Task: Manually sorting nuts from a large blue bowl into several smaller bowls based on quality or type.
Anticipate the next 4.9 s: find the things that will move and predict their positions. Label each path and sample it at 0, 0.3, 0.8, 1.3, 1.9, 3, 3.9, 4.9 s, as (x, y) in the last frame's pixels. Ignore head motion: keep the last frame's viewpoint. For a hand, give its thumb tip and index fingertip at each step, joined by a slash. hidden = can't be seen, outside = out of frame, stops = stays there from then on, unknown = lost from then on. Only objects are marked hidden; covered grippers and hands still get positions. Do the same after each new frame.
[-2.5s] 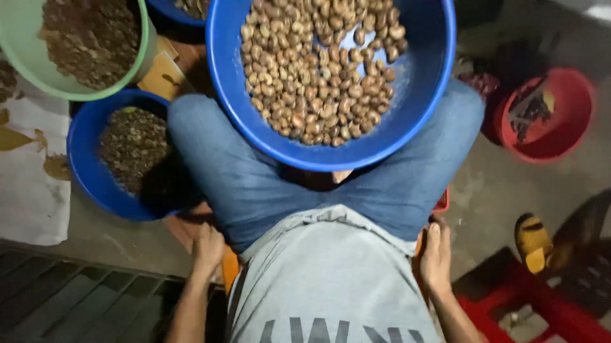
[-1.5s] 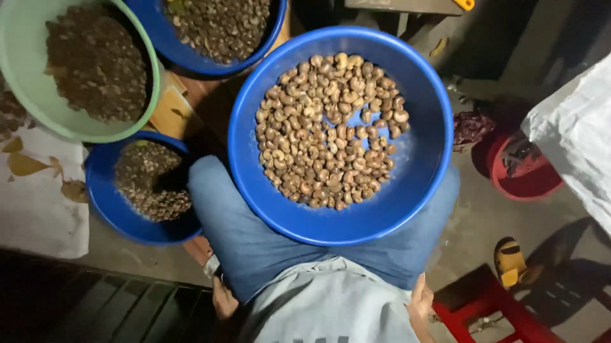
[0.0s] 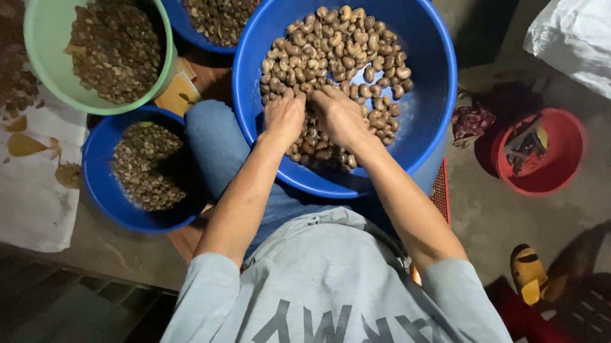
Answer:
handful of brown cashew nuts: hidden hidden (365, 111) (371, 104) (379, 94) (348, 93) (331, 89) (332, 97)
left hand: (296, 114)/(299, 100) (288, 109)/(291, 89) (317, 82)/(333, 67) (311, 82)/(316, 80) (333, 72)/(337, 69) (297, 75)/(299, 70) (292, 27)/(297, 48) (298, 31)/(308, 47)
right hand: (314, 105)/(316, 103) (313, 104)/(310, 95) (362, 95)/(360, 107) (346, 75)/(357, 72) (397, 78)/(384, 80) (357, 77)/(345, 74) (327, 97)/(332, 87) (330, 91)/(335, 89)

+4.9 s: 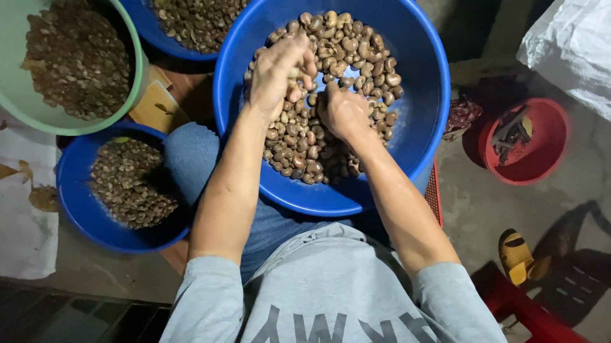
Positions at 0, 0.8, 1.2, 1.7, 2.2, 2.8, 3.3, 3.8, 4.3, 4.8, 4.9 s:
handful of brown cashew nuts: (331, 103) (353, 77) (344, 89) (338, 92) (337, 76) (322, 102) (330, 114) (448, 126) (433, 195) hidden hidden
left hand: (302, 44)/(311, 59) (315, 95)/(311, 111) (314, 80)/(316, 79) (304, 45)/(308, 60) (306, 77)/(305, 65) (332, 64)/(326, 62) (357, 109)/(360, 99) (333, 96)/(335, 90) (332, 124)/(332, 118) (327, 153)/(328, 142) (335, 147)/(331, 138)
right hand: (330, 97)/(335, 95) (345, 70)/(351, 69) (339, 80)/(347, 77) (331, 85)/(346, 65) (328, 67)/(337, 56) (333, 81)/(318, 84) (337, 81)/(324, 87) (473, 112)/(454, 105) (447, 187)/(440, 191) (459, 150)/(467, 144) (473, 141)/(478, 129)

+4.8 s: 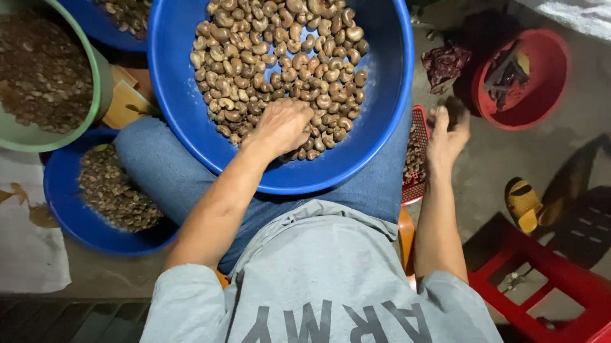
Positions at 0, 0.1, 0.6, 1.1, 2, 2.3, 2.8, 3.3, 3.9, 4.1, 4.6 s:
handful of brown cashew nuts: hidden hidden hidden hidden hidden (344, 56) (393, 67) (338, 48) (340, 41) (366, 13) (353, 32)
left hand: (304, 134)/(303, 121) (309, 126)/(304, 117) (288, 76)/(286, 91) (285, 109)/(290, 82) (286, 132)/(292, 123) (296, 135)/(291, 129) (309, 138)/(326, 132) (295, 103)/(297, 106) (287, 73)/(290, 76) (287, 66)/(292, 59) (284, 69)/(292, 61)
right hand: (443, 107)/(451, 100) (448, 96)/(453, 81) (350, 82)/(354, 69) (356, 70)/(355, 63) (335, 72)/(354, 63) (350, 45)/(340, 44) (407, 31)/(390, 41) (331, 55)/(332, 43) (332, 32)/(330, 34) (384, 2)/outside (340, 26)/(346, 31)

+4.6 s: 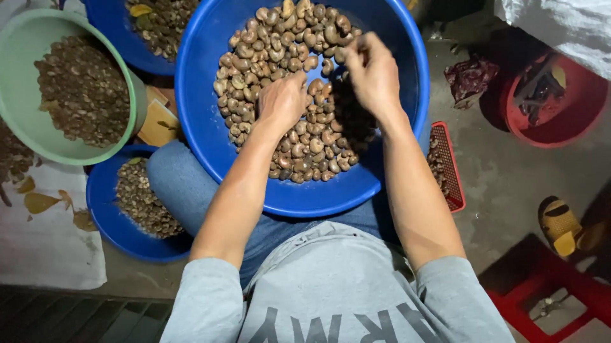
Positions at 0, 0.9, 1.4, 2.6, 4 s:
handful of brown cashew nuts: (359, 57) (326, 63) (328, 54) hidden hidden
left hand: (294, 90)/(302, 82) (277, 60)/(272, 43) (287, 67)/(278, 56) (286, 58)/(295, 48) (299, 57)/(300, 41)
right hand: (345, 52)/(352, 57) (324, 64)/(316, 34) (314, 46)/(317, 54) (342, 67)/(348, 22) (338, 50)/(349, 40)

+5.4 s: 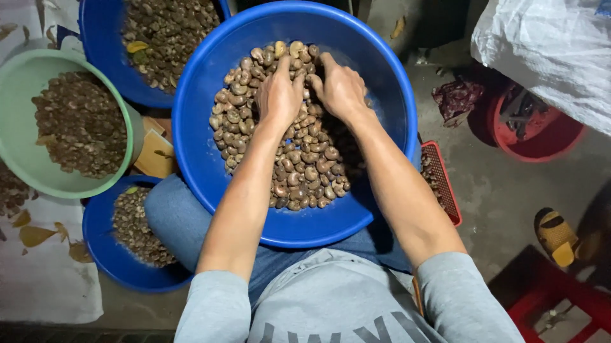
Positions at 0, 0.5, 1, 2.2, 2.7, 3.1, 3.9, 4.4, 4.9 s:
handful of brown cashew nuts: hidden (329, 72) (342, 72) (352, 103) (347, 103) (378, 110) (336, 115) (298, 189) (307, 192)
small bunch of brown cashew nuts: hidden hidden (254, 109) (265, 129) (285, 125) hidden hidden hidden hidden
left hand: (298, 80)/(292, 60) (301, 90)/(293, 72) (256, 98)/(265, 94) (266, 101)/(268, 105) (299, 126)/(302, 120) (302, 136)/(317, 117) (301, 132)/(302, 123) (300, 147)/(303, 142) (331, 185)/(334, 179)
right hand: (318, 80)/(324, 63) (323, 70)/(327, 77) (345, 39)/(336, 56) (346, 109)/(354, 96) (339, 94)/(338, 99) (407, 87)/(381, 96) (327, 112)/(339, 112) (292, 156)/(286, 170) (313, 153)/(304, 165)

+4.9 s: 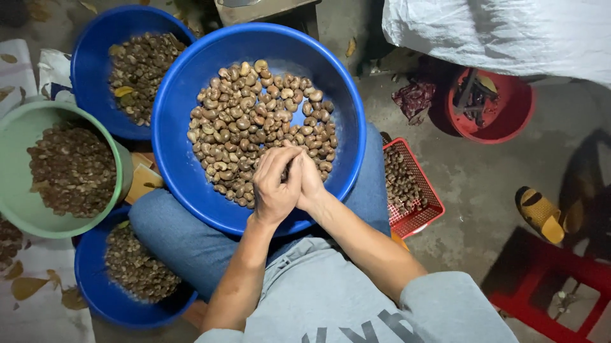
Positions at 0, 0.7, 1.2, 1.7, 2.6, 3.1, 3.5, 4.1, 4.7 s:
handful of brown cashew nuts: (285, 171) (417, 149) (423, 185) hidden hidden hidden hidden hidden hidden
left hand: (301, 155)/(303, 149) (285, 150)/(285, 145) (310, 121)/(312, 119) (322, 110)/(321, 102) (323, 113)/(323, 105) (261, 99)/(267, 89) (247, 111)/(251, 113) (250, 111)/(254, 111) (254, 112)/(259, 113)
right hand: (290, 141)/(283, 153) (433, 129)/(415, 129) (427, 174)/(430, 179) (395, 167)/(412, 168) (394, 171)/(401, 169) (404, 107)/(403, 93) (314, 109)/(310, 99) (314, 98)/(313, 77) (311, 113)/(319, 107)

